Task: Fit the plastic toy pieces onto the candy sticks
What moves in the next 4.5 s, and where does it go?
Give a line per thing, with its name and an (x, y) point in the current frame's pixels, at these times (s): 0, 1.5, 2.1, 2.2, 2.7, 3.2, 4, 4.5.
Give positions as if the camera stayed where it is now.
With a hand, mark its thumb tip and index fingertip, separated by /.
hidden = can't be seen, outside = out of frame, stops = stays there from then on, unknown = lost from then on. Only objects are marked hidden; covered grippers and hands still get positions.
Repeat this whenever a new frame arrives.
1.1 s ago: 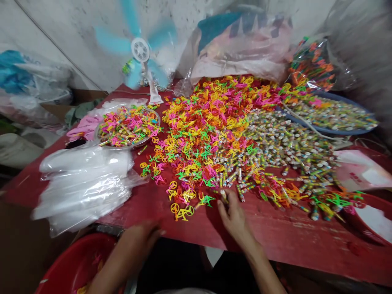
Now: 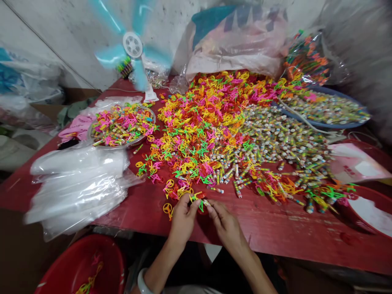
pink plastic toy bicycle: hidden (208, 170) (207, 177) (210, 186) (201, 195) (206, 196) (202, 202) (204, 211)
wrapped candy stick: hidden hidden (229, 184) (222, 186) (211, 204) (223, 201) (210, 206) (209, 209)
left hand: (198, 200)/(197, 204) (210, 176)/(205, 164) (204, 182)/(199, 172) (210, 190)/(206, 180) (204, 197)/(200, 199) (209, 197)/(207, 201) (201, 201)/(200, 209) (199, 208)/(203, 213)
right hand: (208, 207)/(202, 204) (240, 190)/(236, 182) (227, 183)/(220, 182) (219, 183)/(213, 187) (207, 209)/(201, 199) (213, 202)/(213, 203) (212, 207)/(209, 206) (213, 209)/(211, 213)

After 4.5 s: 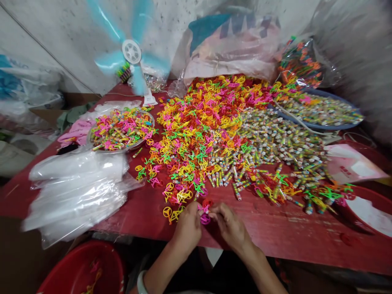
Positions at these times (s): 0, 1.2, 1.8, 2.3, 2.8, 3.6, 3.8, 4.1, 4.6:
pink plastic toy bicycle: (205, 214) (228, 196) (276, 191) stops
wrapped candy stick: (209, 212) (240, 197) hidden hidden hidden hidden hidden hidden hidden
green plastic toy bicycle: hidden hidden (194, 189) (194, 189) (208, 193) (202, 187) (203, 187) (203, 187) (205, 192)
wrapped candy stick: hidden hidden hidden (203, 189) (226, 191) (217, 192) (219, 193) (224, 194) (218, 197)
orange-labelled candy stick: hidden hidden hidden (188, 200) (200, 216) stops
left hand: (199, 211)/(203, 217) (201, 197)/(203, 197) (187, 184)/(190, 185) (187, 186)/(192, 179) (199, 191)/(206, 183) (195, 189)/(201, 187) (189, 187)/(190, 188) (181, 180)/(182, 172) (204, 194)/(203, 198)
right hand: (213, 212)/(211, 216) (240, 198)/(239, 198) (226, 189)/(213, 184) (202, 192)/(200, 187) (218, 192)/(223, 199) (209, 194)/(209, 199) (212, 194)/(210, 195) (215, 194)/(213, 196) unknown

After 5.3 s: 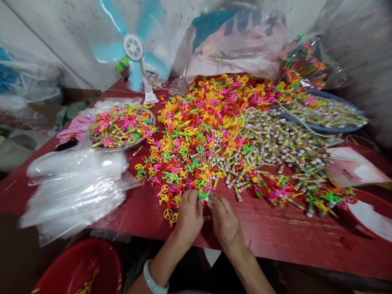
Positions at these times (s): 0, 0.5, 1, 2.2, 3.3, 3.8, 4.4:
wrapped candy stick: (209, 201) (209, 208) (208, 207) (215, 197) (182, 218) (192, 229) (198, 216)
yellow and orange toy bicycle: (170, 216) (170, 216) (170, 216) (170, 216) (170, 216) (187, 214) (191, 216)
left hand: (199, 198)/(203, 200) (199, 205)/(204, 206) (202, 204)/(202, 207) (208, 196)/(205, 199) unknown
right hand: (212, 205)/(206, 196) (213, 210)/(205, 202) (210, 205)/(202, 202) (216, 201)/(211, 199) (183, 221)/(180, 210) (190, 233)/(189, 222) (199, 219)/(194, 216)

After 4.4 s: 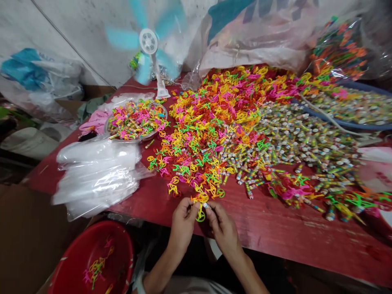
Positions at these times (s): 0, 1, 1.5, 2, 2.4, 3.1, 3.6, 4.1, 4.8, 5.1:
wrapped candy stick: (206, 207) (200, 212) (209, 208) (214, 231) (212, 206) (204, 209) (204, 212) (201, 215) (206, 215) (205, 217)
yellow and orange toy bicycle: (200, 206) (202, 203) (206, 199) (205, 204) (201, 201) (198, 209) (199, 207) (199, 208) (204, 209) (204, 207)
left hand: (201, 203)/(198, 209) (195, 205)/(193, 211) (201, 200)/(201, 205) (200, 202)/(195, 200) (196, 207)/(196, 203) (196, 204)/(196, 212) (196, 203)/(194, 212) (196, 203)/(194, 213) (203, 204)/(201, 213) (200, 206)/(201, 214)
right hand: (208, 210)/(203, 207) (204, 218)/(197, 211) (214, 209)/(209, 206) (214, 231)/(216, 223) (215, 212)/(212, 202) (207, 213)/(203, 213) (205, 213)/(204, 220) (202, 217)/(200, 224) (208, 221)/(201, 220) (208, 223)/(201, 226)

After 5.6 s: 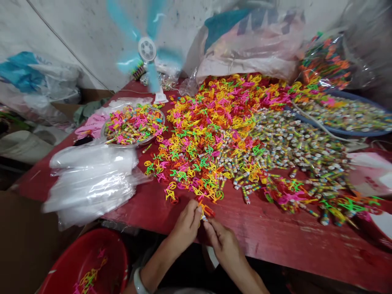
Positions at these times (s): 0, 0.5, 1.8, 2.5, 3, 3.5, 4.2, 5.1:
yellow and pink toy bicycle: (170, 192) (171, 193) (193, 204) (191, 207) (191, 211) (185, 198) hidden hidden
wrapped candy stick: hidden hidden (200, 210) (199, 212) (191, 224) (204, 206) (220, 198) (227, 213)
left hand: (198, 207)/(200, 213) (170, 194)/(165, 196) (193, 202)/(193, 205) (194, 204)/(193, 207) (196, 203)/(191, 213) (189, 198)/(190, 203) (107, 249)/(101, 259) (191, 203)/(192, 199)
right hand: (207, 223)/(201, 226) (227, 190)/(223, 183) (202, 214)/(196, 208) (199, 217)/(195, 212) (199, 226)/(191, 222) (205, 210)/(201, 206) (220, 204)/(218, 198) (220, 212)/(222, 211)

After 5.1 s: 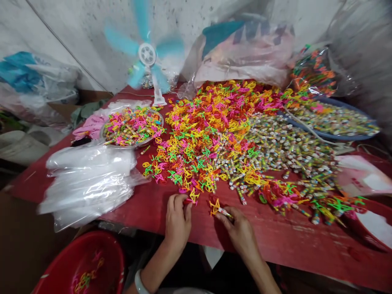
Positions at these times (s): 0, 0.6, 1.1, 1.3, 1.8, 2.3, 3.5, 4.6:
wrapped candy stick: (225, 213) (228, 224) (215, 216) (214, 217) (210, 215) (206, 220) (208, 215) (208, 219)
orange toy bicycle with green wheel: (215, 208) (208, 220) (209, 217) (209, 218) (205, 213) (203, 213) (204, 208) (208, 211)
left hand: (190, 203)/(190, 199) (201, 205)/(207, 225) (211, 215)/(207, 211) (212, 214)/(208, 211) (205, 211)/(204, 209) (201, 213)/(202, 210) (199, 207)/(199, 204) (203, 208)/(202, 215)
right hand: (218, 211)/(220, 211) (223, 223)/(220, 227) (219, 220)/(214, 214) (217, 223)/(212, 217) (212, 220)/(207, 214) (208, 225)/(199, 216) (208, 220)/(204, 215) (205, 225)/(200, 223)

